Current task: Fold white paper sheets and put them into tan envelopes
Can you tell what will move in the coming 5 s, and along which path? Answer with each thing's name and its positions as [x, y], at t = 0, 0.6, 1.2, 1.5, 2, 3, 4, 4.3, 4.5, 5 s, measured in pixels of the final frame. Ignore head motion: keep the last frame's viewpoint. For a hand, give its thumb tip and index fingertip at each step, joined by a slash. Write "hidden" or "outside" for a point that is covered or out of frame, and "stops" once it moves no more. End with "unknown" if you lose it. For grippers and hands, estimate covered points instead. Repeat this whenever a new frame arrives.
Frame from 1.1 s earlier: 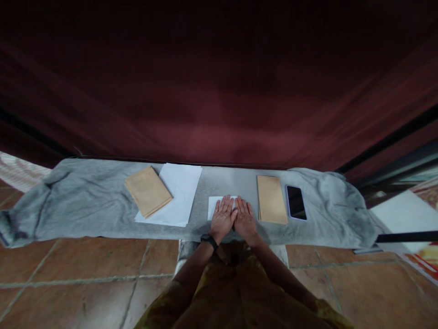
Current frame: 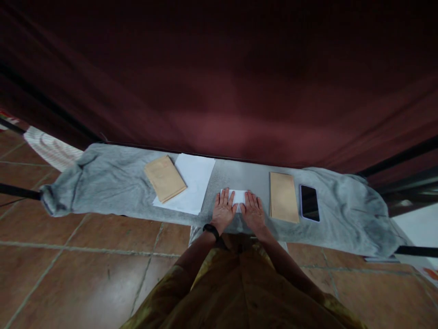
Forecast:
left hand: [236, 205]/[233, 193] [246, 206]/[246, 195] [237, 203]/[234, 191] [234, 202]/[229, 191] [243, 201]/[243, 191] [241, 206]/[239, 193] [231, 205]/[225, 192] [230, 205]/[223, 192] [230, 207]/[225, 194] [208, 203]/[207, 193]
right hand: [243, 206]/[246, 194] [248, 208]/[248, 195] [245, 206]/[249, 194] [246, 206]/[249, 194] [246, 206]/[248, 195] [246, 205]/[246, 194] [247, 208]/[250, 195] [250, 209]/[252, 197] [249, 213]/[250, 200] [245, 218]/[246, 204]

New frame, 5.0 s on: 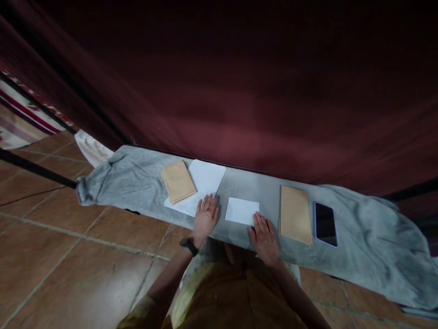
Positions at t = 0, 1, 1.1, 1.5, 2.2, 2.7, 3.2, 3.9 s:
left hand: [215, 209]/[216, 199] [187, 200]/[188, 197] [186, 200]/[187, 198] [185, 199]/[187, 198] [186, 199]/[186, 195] [185, 201]/[190, 197] [188, 199]/[189, 196] [186, 192]/[182, 192]

